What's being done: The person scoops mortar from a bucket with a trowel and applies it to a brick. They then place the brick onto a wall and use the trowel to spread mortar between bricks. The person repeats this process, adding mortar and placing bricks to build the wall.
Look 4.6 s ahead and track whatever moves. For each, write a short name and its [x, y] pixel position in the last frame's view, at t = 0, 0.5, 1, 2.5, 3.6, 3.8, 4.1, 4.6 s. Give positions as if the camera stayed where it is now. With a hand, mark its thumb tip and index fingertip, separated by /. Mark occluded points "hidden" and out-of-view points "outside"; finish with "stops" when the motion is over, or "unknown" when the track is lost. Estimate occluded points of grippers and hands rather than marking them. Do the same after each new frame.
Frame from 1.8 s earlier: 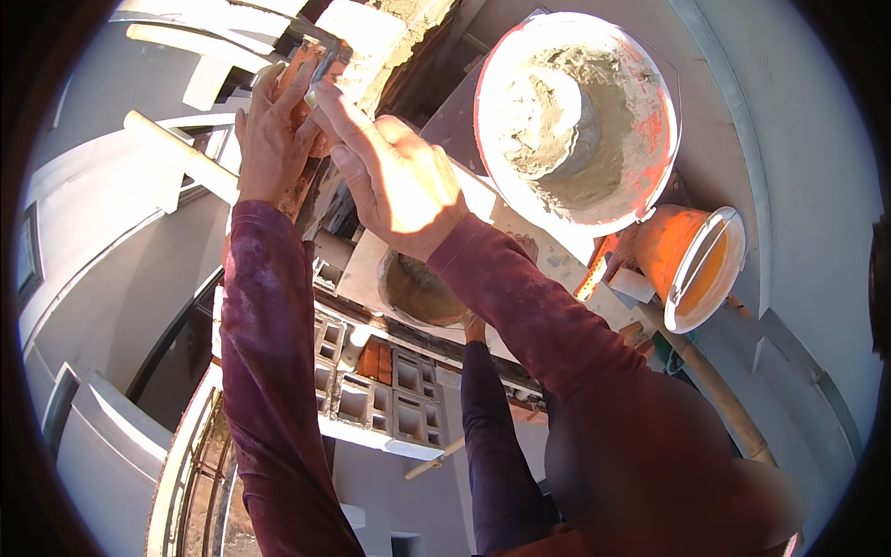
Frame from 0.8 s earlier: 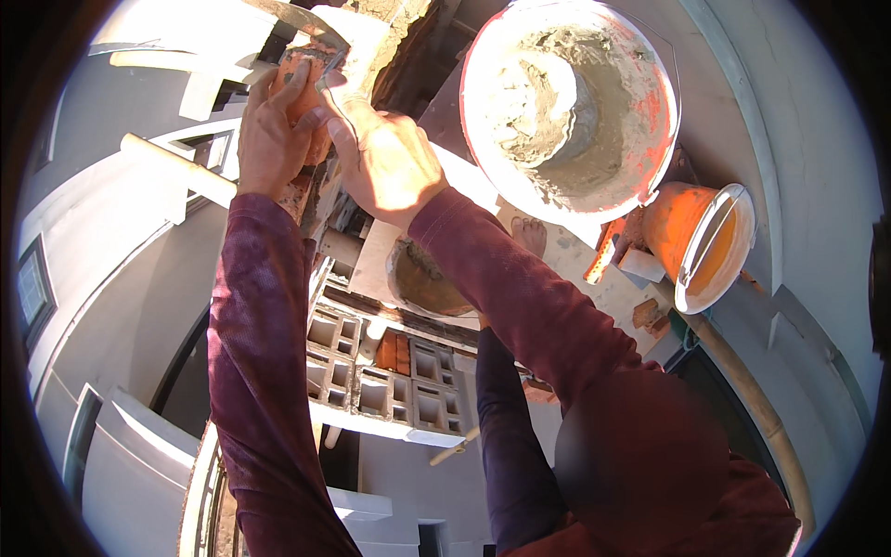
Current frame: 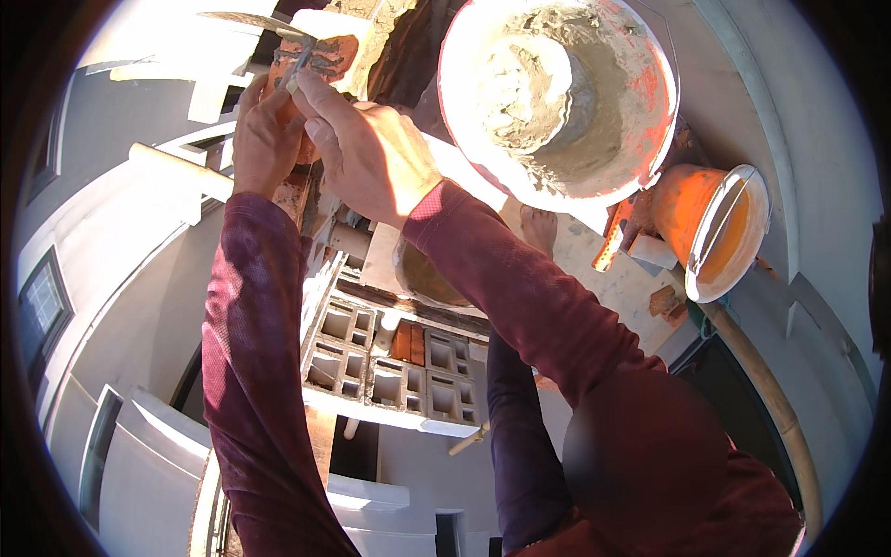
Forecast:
steel trowel with wooden handle: [292, 38] [294, 36] [282, 35] [316, 44] [322, 44] [333, 44] [317, 88] [306, 102]
red clay brick: [299, 86] [298, 82] [299, 81] [301, 95] [300, 93] [305, 98] [302, 116] [293, 119]
left hand: [308, 112]/[301, 74] [299, 115]/[298, 81] [297, 121]/[294, 89] [309, 112]/[295, 73] [316, 106]/[292, 70] [320, 106]/[288, 70] [314, 135]/[263, 111] [288, 132]/[268, 113]
right hand: [324, 135]/[313, 79] [314, 124]/[309, 74] [314, 125]/[309, 81] [329, 125]/[329, 77] [335, 102]/[340, 65] [343, 119]/[351, 77] [374, 166]/[355, 137] [356, 160]/[343, 125]

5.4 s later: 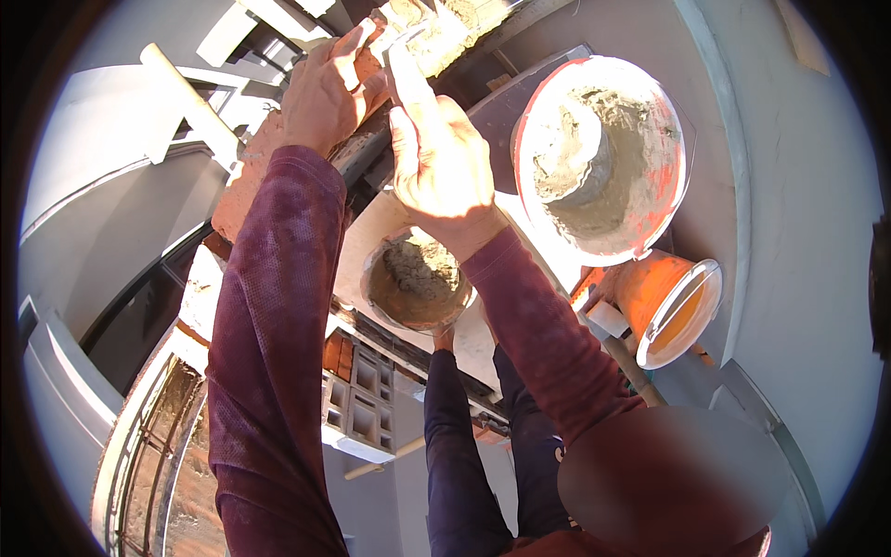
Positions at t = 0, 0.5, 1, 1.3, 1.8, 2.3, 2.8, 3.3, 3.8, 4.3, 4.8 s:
steel trowel with wooden handle: [415, 28] [427, 28] [422, 29] [417, 24] [446, 26] [430, 12] [391, 35] [431, 60] [451, 127] [445, 103] [407, 128]
red clay brick: [368, 58] [367, 62] [365, 63] [362, 58] [374, 53] [370, 57] [354, 73] stops
left hand: [369, 74]/[360, 28] [364, 75]/[359, 26] [363, 71]/[353, 25] [367, 72]/[352, 25] [363, 78]/[346, 60] [370, 74]/[337, 51] [333, 109]/[310, 66] [329, 102]/[282, 67] [494, 478]/[470, 448] [483, 463]/[470, 443] [479, 464]/[470, 447]
right hand: [396, 124]/[408, 72] [408, 115]/[411, 72] [399, 111]/[401, 67] [399, 120]/[404, 67] [436, 135]/[436, 95] [428, 114]/[433, 61] [399, 143]/[401, 108] [405, 198]/[416, 162] [364, 176]/[384, 167] [367, 140]/[387, 130] [346, 183]/[359, 162]

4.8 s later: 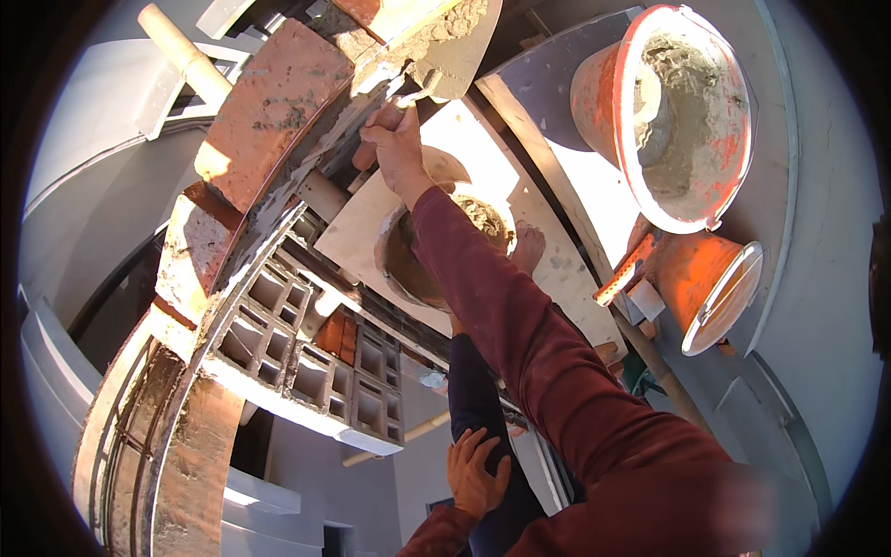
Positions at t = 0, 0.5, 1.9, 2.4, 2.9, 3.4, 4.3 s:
steel trowel with wooden handle: [439, 72] [375, 122] [277, 189] [236, 111] hidden hidden outside
left hand: [507, 461]/[497, 441] [511, 459]/[501, 438] [142, 143]/[226, 132] [283, 275]/[250, 223] [561, 421]/[523, 401] [539, 413]/[506, 392] [539, 418]/[516, 400]
right hand: [363, 132]/[380, 109] [301, 214]/[316, 178] [317, 312]/[325, 296] [277, 146]/[253, 124] [283, 150]/[275, 135] [235, 213]/[246, 197] outside

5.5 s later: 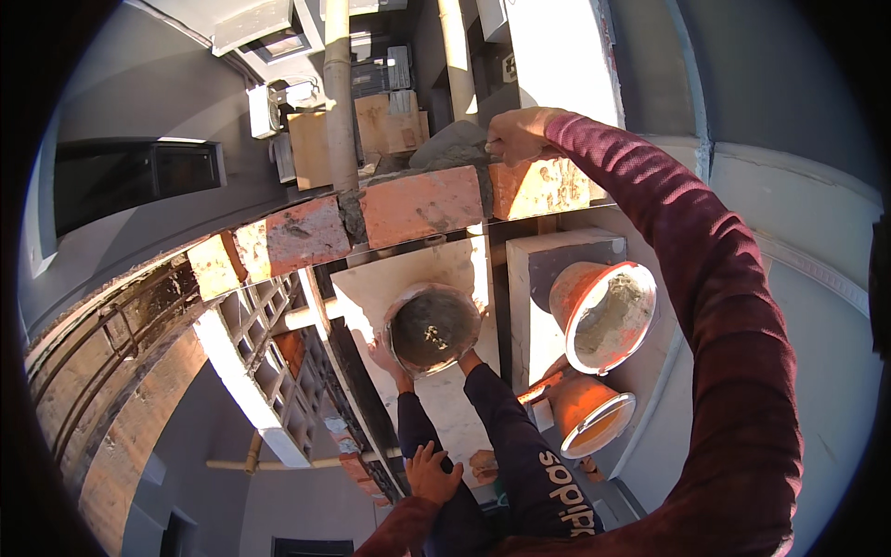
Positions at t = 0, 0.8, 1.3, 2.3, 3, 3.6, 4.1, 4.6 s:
steel trowel with wooden handle: [459, 145] [436, 144] [408, 143] [362, 263] [372, 260] [384, 174] [377, 255] [374, 262]
left hand: [460, 468]/[445, 454] [464, 464]/[449, 450] [458, 463]/[444, 445] [438, 471]/[426, 452] stops
right hand: [516, 156]/[518, 153] [507, 139]/[486, 132] [512, 159]/[481, 152] [407, 284]/[385, 309] [398, 302]/[399, 310] [447, 205]/[436, 188] [415, 301]/[427, 289] [393, 310]/[393, 313]

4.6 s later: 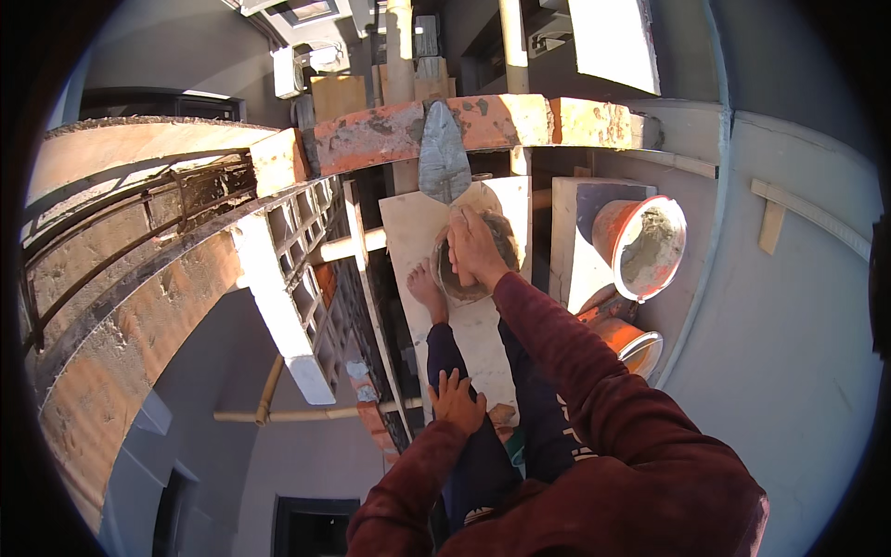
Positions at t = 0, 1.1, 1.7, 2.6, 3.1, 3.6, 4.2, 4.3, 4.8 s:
steel trowel with wooden handle: [444, 170] [479, 160] [510, 154] [547, 152] [529, 157] [631, 180] [493, 257] [493, 259] [484, 278]
right hand: [460, 215]/[455, 222] [523, 203]/[525, 179] [537, 199]/[542, 187] [578, 188]/[577, 169] [561, 193]/[568, 186] [652, 230]/[657, 222] [498, 298]/[505, 285] [506, 304]/[512, 290] [499, 304]/[506, 298]

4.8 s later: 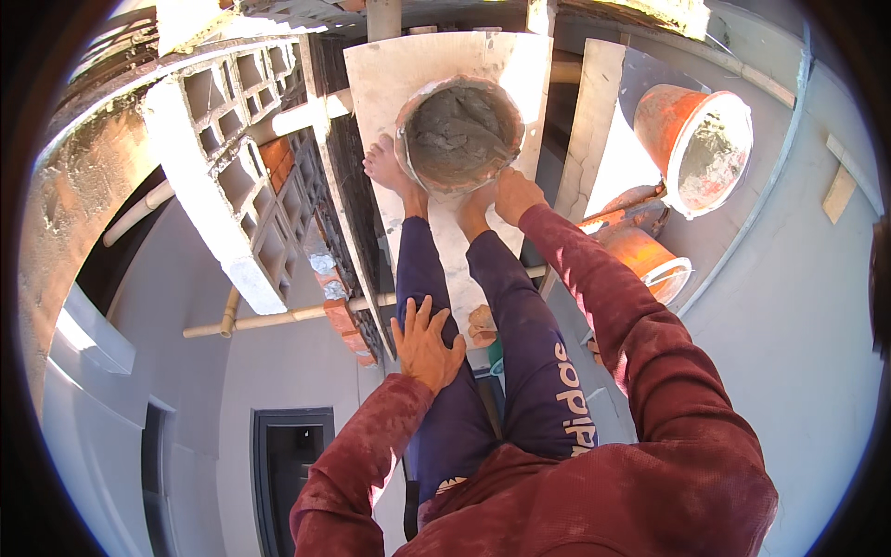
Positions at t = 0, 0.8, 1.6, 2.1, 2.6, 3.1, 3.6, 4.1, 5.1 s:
steel trowel with wooden handle: [480, 150] [458, 154] outside outside [227, 26] [213, 54] [242, 28] [220, 34] [217, 40]
left hand: [459, 341]/[445, 312] [474, 341]/[460, 315] [461, 322]/[443, 296] [464, 317]/[446, 291] [459, 315]/[442, 289] stops
right hand: [497, 186]/[507, 180] [475, 194]/[469, 185] [482, 20]/[472, 5] [351, 28]/[371, 11] [258, 84]/[277, 89] [269, 69]/[248, 105] [305, 27]/[254, 66] [290, 32]/[243, 75] [277, 46]/[244, 83]

